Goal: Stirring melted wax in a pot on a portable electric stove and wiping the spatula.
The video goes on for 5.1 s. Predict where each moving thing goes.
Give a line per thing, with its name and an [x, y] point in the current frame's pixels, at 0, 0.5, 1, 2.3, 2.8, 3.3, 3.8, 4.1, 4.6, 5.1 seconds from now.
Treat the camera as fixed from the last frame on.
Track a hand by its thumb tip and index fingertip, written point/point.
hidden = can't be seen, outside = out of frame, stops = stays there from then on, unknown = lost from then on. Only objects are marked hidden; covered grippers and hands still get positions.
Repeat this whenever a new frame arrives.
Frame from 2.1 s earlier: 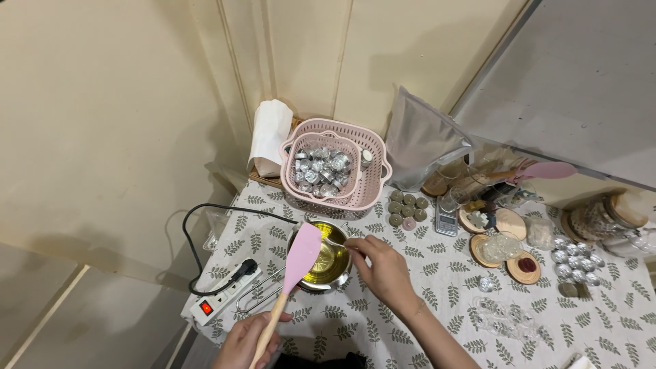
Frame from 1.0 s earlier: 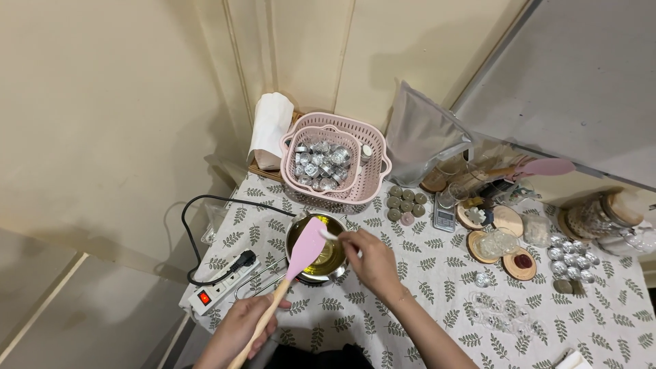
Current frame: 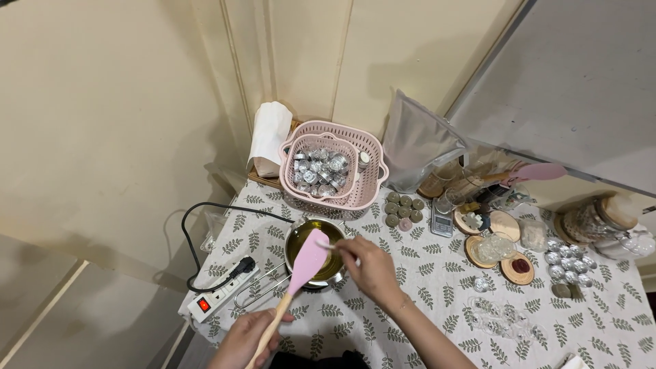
pink silicone spatula with wooden handle: [295, 284] [293, 287] [290, 281] [368, 269] [427, 260] [415, 269] [393, 254] [344, 257] [330, 263] [276, 274]
small white spoon: [327, 246] [333, 244] [340, 240] [535, 313] outside outside [465, 274] [450, 261] [440, 269] [425, 250]
white paper tissue: [573, 363] [573, 363] [573, 363] [573, 363] outside outside [489, 293] [463, 287] [459, 291] [447, 279]
white paper tissue: hidden hidden hidden hidden hidden hidden [480, 294] [455, 283] [446, 282] [419, 252]
left hand: [270, 311]/[287, 320] [268, 316]/[284, 323] [263, 314]/[279, 319] [350, 293]/[357, 301] [415, 281]/[418, 283] [402, 294]/[407, 291] [385, 290]/[393, 281] [342, 292]/[347, 282] [317, 294]/[324, 287] [261, 306]/[272, 304]
right hand: [341, 253]/[337, 248] [344, 248]/[338, 244] [354, 247]/[354, 242] [531, 330]/[528, 327] outside outside [459, 290]/[453, 283] [445, 272]/[458, 264] [442, 284]/[444, 270] [427, 262]/[427, 258]

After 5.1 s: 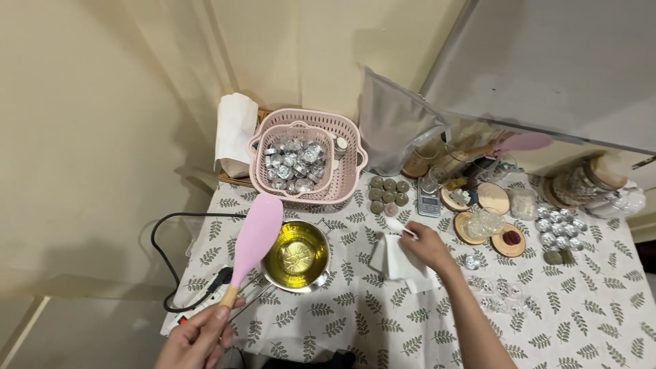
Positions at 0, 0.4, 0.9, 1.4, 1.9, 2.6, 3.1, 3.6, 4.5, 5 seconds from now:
pink silicone spatula with wooden handle: [239, 274] [219, 292] [248, 284] [271, 280] [322, 279] [361, 272] [357, 273] [354, 290] [353, 279] [294, 273]
small white spoon: [400, 228] [385, 217] [373, 242] stops
white paper tissue: [410, 264] [416, 265] [424, 270] [428, 260] [383, 232] [398, 259] [394, 258] [458, 221] [403, 247] [452, 226]
left hand: [224, 310]/[238, 304] [203, 324]/[217, 318] [233, 313]/[243, 315] [254, 317]/[266, 316] [302, 308]/[316, 307] [339, 309]/[351, 308] [331, 308]/[344, 311] [327, 317]/[338, 316] [331, 303]/[327, 282] [278, 307]/[281, 280]
right hand: [402, 240]/[404, 235] [385, 230]/[394, 224] [387, 245]/[400, 243] [435, 260]/[446, 262] [394, 247]/[398, 230] [394, 248]/[367, 246] [401, 245]/[382, 266] [478, 210]/[448, 213] [421, 237]/[401, 226] [464, 219]/[442, 208]

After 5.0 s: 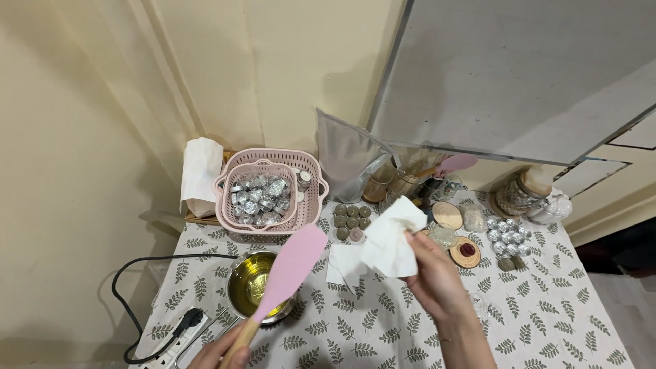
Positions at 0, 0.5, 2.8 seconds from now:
pink silicone spatula with wooden handle: [264, 309] [306, 302] [306, 309]
white paper tissue: [393, 241] [371, 269] [367, 238]
left hand: [248, 346]/[252, 319] [290, 337]/[282, 313] [288, 338]/[281, 321]
right hand: [412, 235]/[393, 228] [378, 254]/[364, 244] [387, 236]/[370, 229]

